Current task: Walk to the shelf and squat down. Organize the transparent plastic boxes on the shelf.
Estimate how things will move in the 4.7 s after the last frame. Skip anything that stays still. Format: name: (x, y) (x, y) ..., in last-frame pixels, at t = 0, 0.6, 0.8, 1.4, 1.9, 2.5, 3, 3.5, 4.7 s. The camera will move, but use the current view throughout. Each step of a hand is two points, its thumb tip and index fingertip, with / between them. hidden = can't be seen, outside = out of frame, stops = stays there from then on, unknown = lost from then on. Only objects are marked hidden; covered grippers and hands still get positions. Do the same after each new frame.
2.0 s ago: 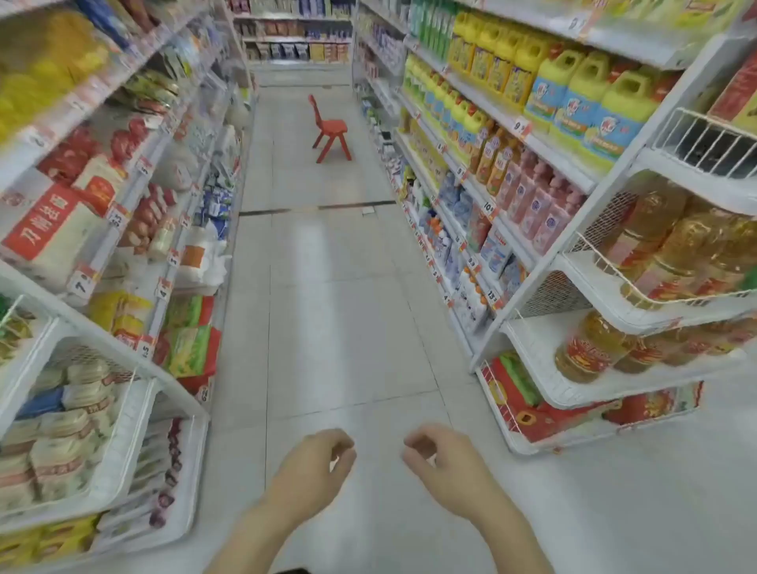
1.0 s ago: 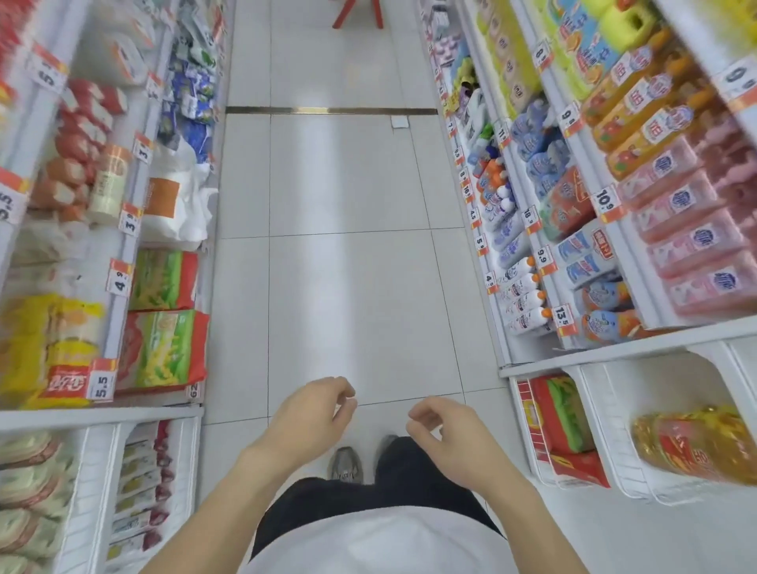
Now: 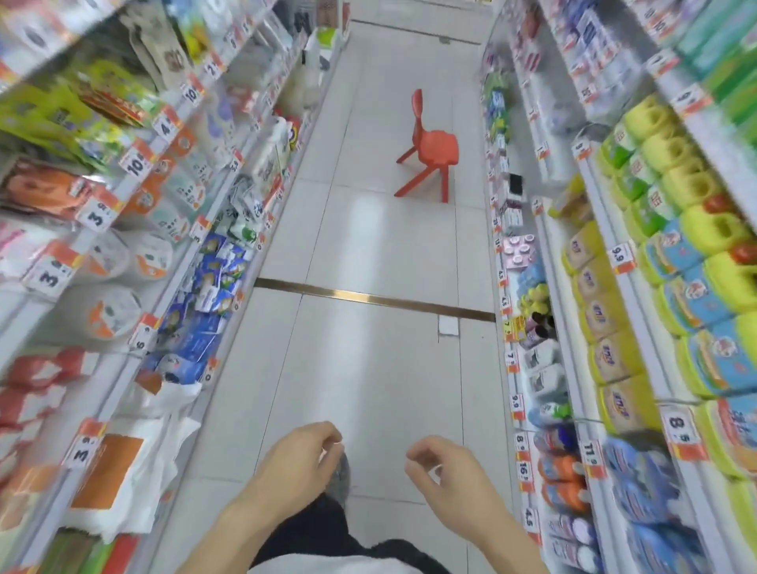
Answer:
left hand: (339, 445)/(342, 450) (434, 159)/(433, 166) (438, 113)/(437, 121) (466, 32)/(465, 37) (520, 6)/(519, 13) (548, 7)/(547, 13) (532, 69)/(531, 73) (538, 94)/(550, 84) (554, 75)/(556, 80)
right hand: (410, 467)/(407, 465) (468, 178)/(466, 179) (473, 108)/(471, 109) (489, 41)/(487, 44) (535, 20)/(533, 24) (548, 13)/(545, 18) (536, 76)/(536, 72) (537, 100)/(549, 96) (556, 109)/(564, 106)

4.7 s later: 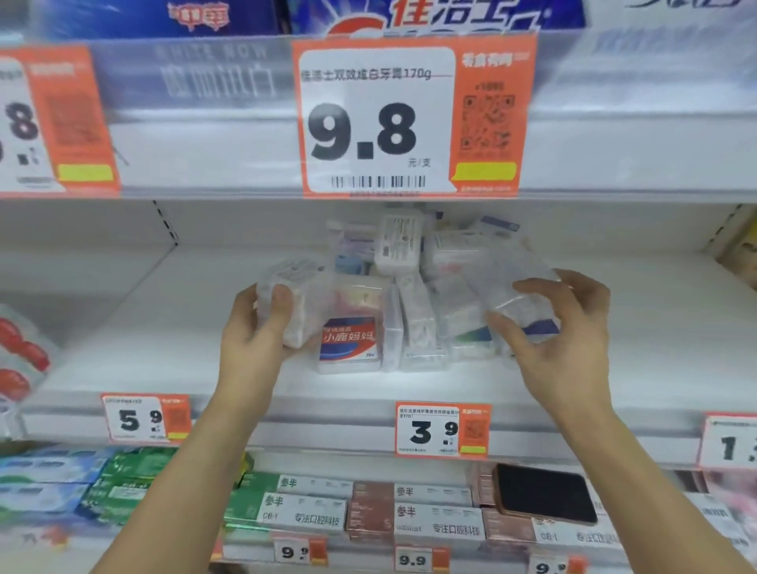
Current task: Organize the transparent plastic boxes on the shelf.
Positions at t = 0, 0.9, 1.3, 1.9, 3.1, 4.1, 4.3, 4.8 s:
clear wrapped multipack of floss boxes: (296, 298) (280, 323) (166, 346) hidden (124, 348) (124, 348) (124, 348) hidden
clear wrapped multipack with lilac label: (511, 290) (451, 278) (284, 335) (214, 336) stops
floss box with red and blue label: (350, 340) (350, 340) (350, 340) (350, 340) (330, 312) (369, 287) (424, 298) (684, 385)
floss box with red and blue label: hidden hidden (525, 332) (525, 332) (525, 332) (451, 269) (515, 265) outside
left hand: (286, 282)/(283, 281) (309, 354)/(291, 298) (202, 353)/(170, 316) (146, 323)/(149, 296) (302, 301)/(316, 306) (351, 306)/(351, 285) (427, 312)/(421, 286) (724, 405)/(716, 380)
right hand: (494, 322)/(515, 290) (495, 280)/(497, 271) (243, 349)/(270, 308) (283, 343)/(276, 325) (387, 329)/(397, 312) (499, 273)/(471, 282) (562, 267)/(546, 271) outside

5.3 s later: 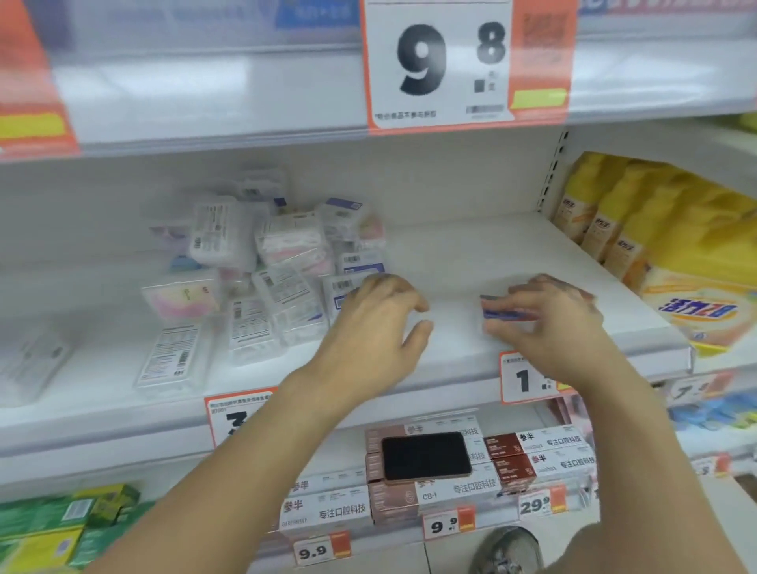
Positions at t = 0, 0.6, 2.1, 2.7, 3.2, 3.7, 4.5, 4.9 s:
floss box with red and blue label: (509, 314) (532, 308) stops
floss box with red and blue label: (546, 280) (548, 285) (548, 285) hidden hidden (578, 275) (551, 286) (551, 286)
floss box with red and blue label: (347, 293) (347, 293) (248, 330) (460, 293) (498, 312) (480, 315) stops
floss box with red and blue label: hidden (342, 261) (370, 294) (579, 254) (538, 259) (509, 262) stops
clear box with blue-green label: hidden (293, 308) (293, 308) (293, 308) (293, 308) (293, 308) (306, 321) (242, 305)
left hand: (423, 323)/(421, 310) (254, 344)/(258, 302) (207, 291)/(284, 284) (476, 288)/(458, 281) (481, 315)/(468, 299) (377, 319)/(366, 290) (316, 345)/(324, 302) (210, 299)/(227, 277)
right hand: (484, 323)/(481, 308) (323, 347)/(336, 263) (374, 287)/(361, 268) (556, 248)/(619, 226) (556, 281)/(531, 259) (541, 285)/(577, 267) (348, 296)/(349, 256) (341, 290)/(343, 266)

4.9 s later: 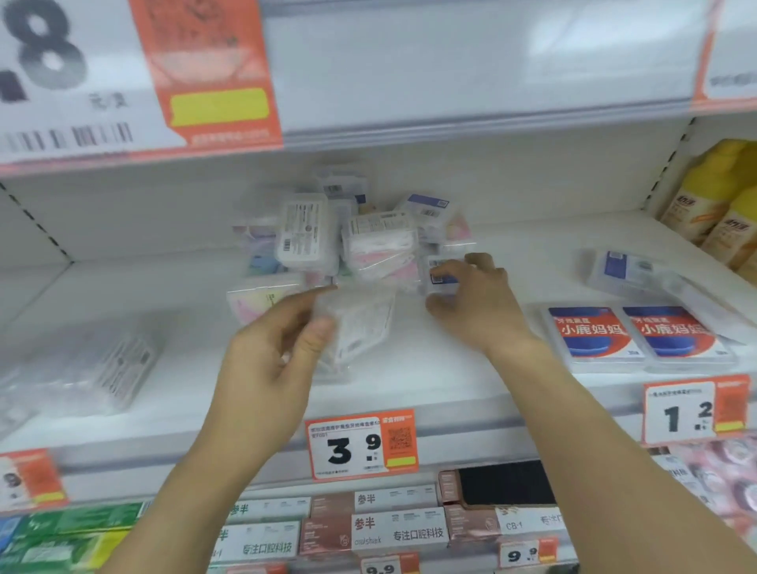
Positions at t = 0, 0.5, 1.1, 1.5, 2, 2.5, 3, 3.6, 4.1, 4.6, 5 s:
floss box with red and blue label: (445, 276) (469, 281) (309, 307) (212, 313) (162, 307) outside outside (355, 294) (628, 312) (663, 327) (663, 327)
clear pack with white printed label: (306, 232) (306, 232) (306, 232) (306, 232) (277, 197) (78, 249) (66, 279) (54, 313) stops
clear box with blue-green label: (355, 322) (274, 304) (281, 307) (286, 308) (292, 311) hidden hidden (286, 306) (343, 299) (353, 301) (355, 333)
left hand: (327, 316)/(341, 290) (272, 336)/(282, 300) (241, 323)/(256, 278) (175, 319)/(141, 289) (103, 309)/(92, 291) outside outside (300, 342)/(283, 290) (365, 348)/(348, 289) (372, 348)/(354, 283) (362, 362)/(344, 299)
right hand: (432, 300)/(432, 272) (445, 271)/(447, 263) (318, 361)/(337, 314) (277, 239)/(298, 184) (296, 221)/(291, 179) (85, 291)/(70, 221) (3, 245)/(44, 260) (329, 284)/(363, 226) (596, 310)/(645, 271) (438, 350)/(454, 294) (396, 332)/(413, 282)

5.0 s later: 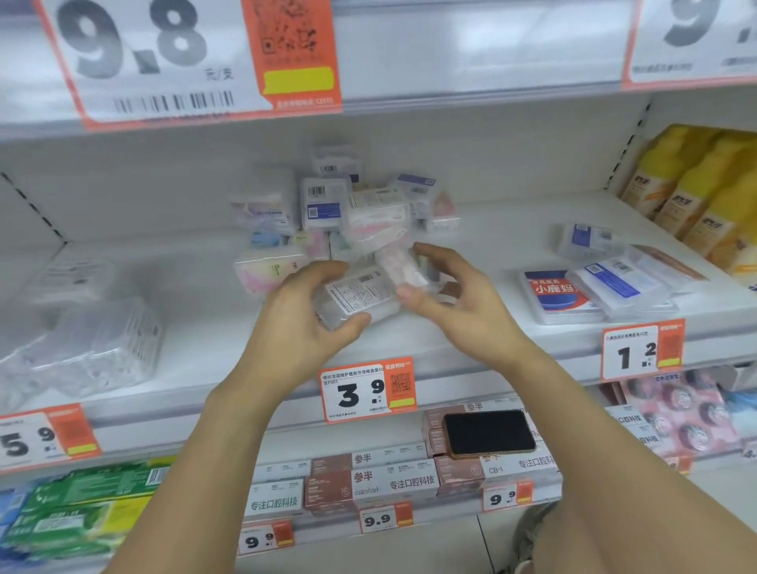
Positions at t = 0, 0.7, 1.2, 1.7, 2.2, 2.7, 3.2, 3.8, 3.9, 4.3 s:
clear box with blue-green label: (358, 295) (258, 252) (287, 291) (303, 298) (292, 305) stops
small clear box with printed label: (406, 266) (393, 299) (386, 317) stops
clear pack with pink label: (376, 214) (376, 214) (373, 217) (388, 230) (391, 270) stops
floss box with red and blue label: (325, 202) (325, 202) (325, 202) (325, 202) (325, 202) (322, 209) (217, 252) outside outside (43, 305)
clear pack with pale purple label: (266, 205) (266, 205) (266, 205) (266, 205) (266, 205) (266, 205) (227, 210) (167, 219) (155, 279) hidden
left hand: (367, 316)/(349, 262) (214, 246)/(219, 297) (289, 291)/(276, 268) (293, 266)/(284, 250) (297, 273)/(276, 249) (290, 277)/(275, 251) (211, 245)/(179, 241) outside outside (20, 296)/outside
right hand: (398, 288)/(410, 247) (400, 270)/(410, 257) (363, 240)/(370, 202) (370, 196)/(366, 208) (321, 237)/(329, 199) (306, 222)/(347, 193) (245, 173)/(252, 172) (148, 221)/(173, 196) (143, 246)/(163, 242) (53, 253)/(88, 261)

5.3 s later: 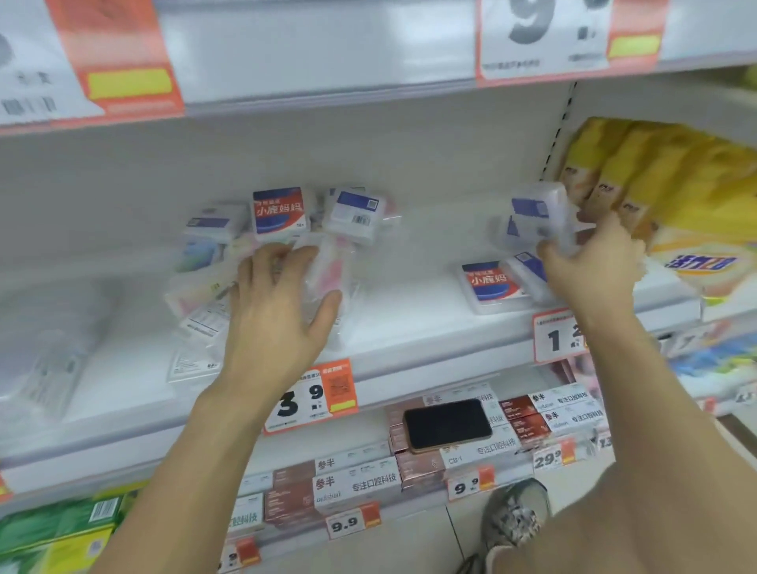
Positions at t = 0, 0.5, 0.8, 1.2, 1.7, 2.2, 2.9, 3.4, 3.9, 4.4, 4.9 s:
floss box with red and blue label: (493, 285) (493, 285) (493, 285) (483, 286) hidden hidden hidden (507, 295) stops
floss box with red and blue label: (544, 218) (461, 220) (468, 217) (493, 231) stops
floss box with red and blue label: (355, 214) (355, 214) (355, 214) (355, 214) (356, 212) (231, 240) (185, 245) (355, 258) (482, 269) (540, 250) (536, 254)
floss box with red and blue label: (279, 213) (279, 213) (279, 213) (279, 213) (279, 213) (280, 205) (281, 193) (291, 355) (299, 504) outside outside
left hand: (332, 295)/(312, 253) (335, 289)/(314, 245) (336, 289)/(316, 244) (331, 295)/(311, 242) (326, 290)/(311, 240) (226, 220)/(191, 202) (176, 276)/(166, 245) (338, 276)/(338, 248) (463, 284)/(473, 244) (497, 327)/(485, 311) (318, 560)/(319, 546)
right hand: (544, 239)/(572, 221) (442, 245)/(442, 191) (453, 250)/(445, 237) (462, 294)/(452, 270) (347, 215)/(371, 170) (235, 209)/(223, 199) (284, 202)/(292, 176) (485, 203)/(488, 202) (462, 285)/(464, 258) (527, 272)/(533, 238) (361, 529)/(351, 516)

